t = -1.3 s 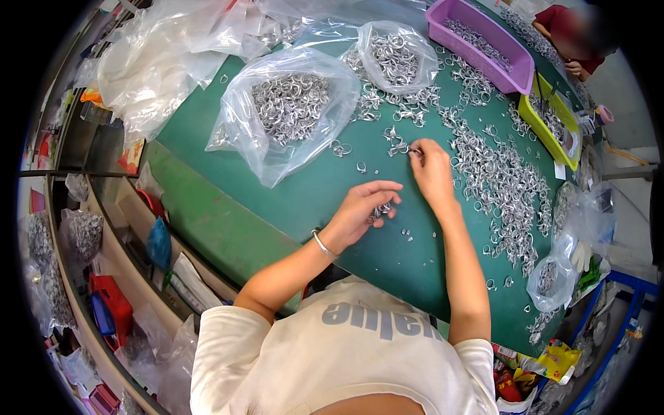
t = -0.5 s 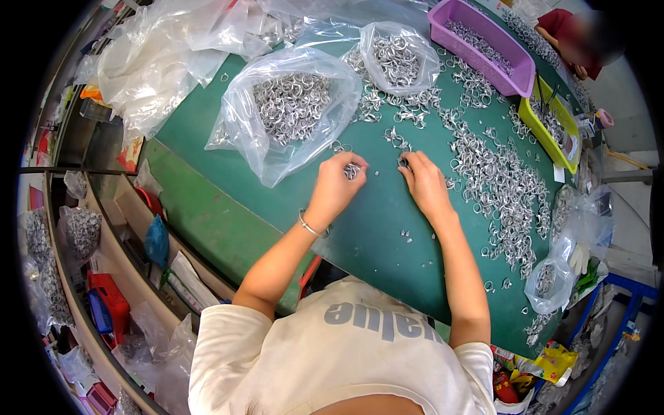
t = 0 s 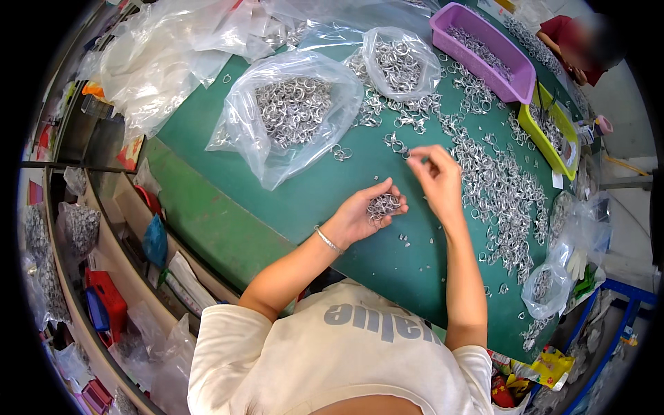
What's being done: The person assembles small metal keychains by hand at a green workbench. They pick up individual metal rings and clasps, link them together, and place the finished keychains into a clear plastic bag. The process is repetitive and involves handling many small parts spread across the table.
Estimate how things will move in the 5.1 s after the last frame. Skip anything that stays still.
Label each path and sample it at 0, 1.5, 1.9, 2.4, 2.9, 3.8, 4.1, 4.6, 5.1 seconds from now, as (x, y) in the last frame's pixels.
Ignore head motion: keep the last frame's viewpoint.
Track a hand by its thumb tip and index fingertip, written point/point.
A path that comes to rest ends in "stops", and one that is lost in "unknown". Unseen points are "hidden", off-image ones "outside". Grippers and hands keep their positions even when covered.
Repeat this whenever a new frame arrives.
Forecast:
handful of silver keychains: (382, 205) (377, 219) (372, 219) (374, 225) (376, 230) (393, 231) (394, 243) (397, 243) (355, 242)
small cluster of silver keychains: (340, 153) (340, 153) (340, 153) (340, 153) (340, 153) (340, 153) (340, 153) (340, 153) (336, 172)
left hand: (388, 179)/(401, 190) (388, 201)/(394, 198) (381, 200)/(387, 197) (383, 208)/(389, 204) (386, 211)/(393, 209) (400, 212)/(412, 209) (402, 225)/(413, 223) (406, 225)/(415, 223) (356, 215)/(363, 227)
right hand: (407, 167)/(410, 156) (403, 123)/(423, 96) (435, 146)/(432, 145) (390, 151)/(396, 128) (492, 134)/(480, 127) (426, 212)/(427, 208) (453, 195)/(460, 185) (428, 201)/(429, 192) (336, 188)/(336, 169)

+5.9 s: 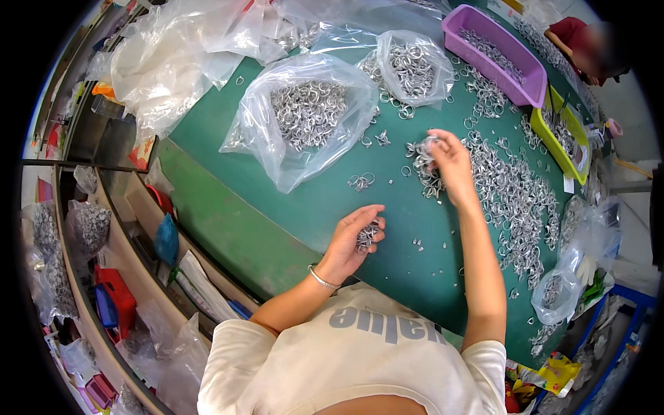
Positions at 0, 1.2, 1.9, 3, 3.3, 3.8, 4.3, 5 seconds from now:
handful of silver keychains: (366, 237) (357, 241) (356, 241) (336, 288) (329, 279) (333, 280) (337, 281) (293, 96)
small cluster of silver keychains: (361, 182) (361, 182) (361, 182) (338, 203) (332, 211) hidden hidden hidden
left hand: (373, 211)/(382, 208) (359, 216)/(371, 215) (356, 216)/(369, 215) (347, 272)/(353, 283) (336, 262)/(347, 275) (335, 257)/(346, 263) (338, 258)/(355, 268) (265, 86)/(273, 80)
right hand: (430, 146)/(427, 134) (412, 171)/(411, 163) (376, 174)/(375, 165) (353, 196)/(353, 188) (329, 217)/(329, 189) (333, 292)/(316, 280) (356, 278)/(351, 274) (441, 260)/(439, 256)

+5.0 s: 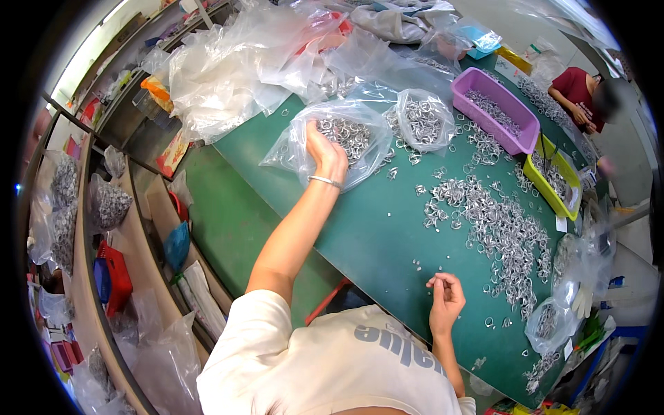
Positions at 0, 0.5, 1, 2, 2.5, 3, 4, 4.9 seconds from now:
pile of silver rings and clasps: (500, 228) (500, 228) (502, 233) (492, 238) (486, 237) (491, 236) (491, 229) (491, 229)
left hand: (310, 118)/(317, 115) (333, 129)/(321, 111) (475, 229)/(490, 190) (450, 259)/(480, 242) (450, 252)/(473, 237) (457, 199)/(467, 188) (453, 259)/(468, 257) (460, 289)/(477, 284)
right hand: (437, 280)/(436, 276) (478, 313)/(490, 305) (500, 277)/(532, 269) (466, 270)/(498, 240) (474, 260)/(498, 235) (521, 250)/(531, 236) (488, 294)/(493, 280) (472, 305)/(483, 289)

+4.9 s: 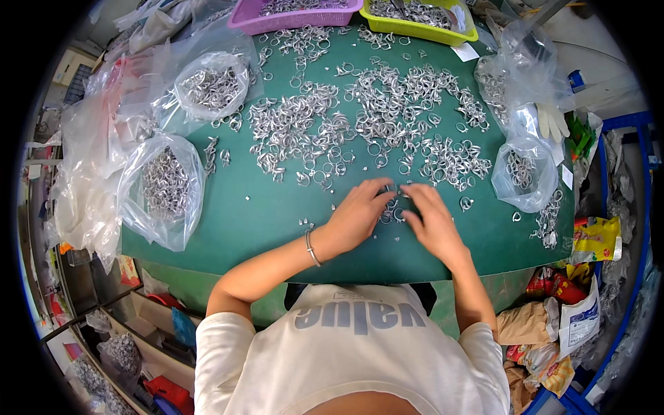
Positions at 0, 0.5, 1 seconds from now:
small bunch of silver rings: (391, 210) (392, 211) (383, 189)
left hand: (380, 208)/(394, 191) (375, 218)/(389, 197) (370, 173)/(386, 173)
right hand: (407, 215)/(406, 192) (395, 223)/(399, 206) (386, 199)/(389, 182)

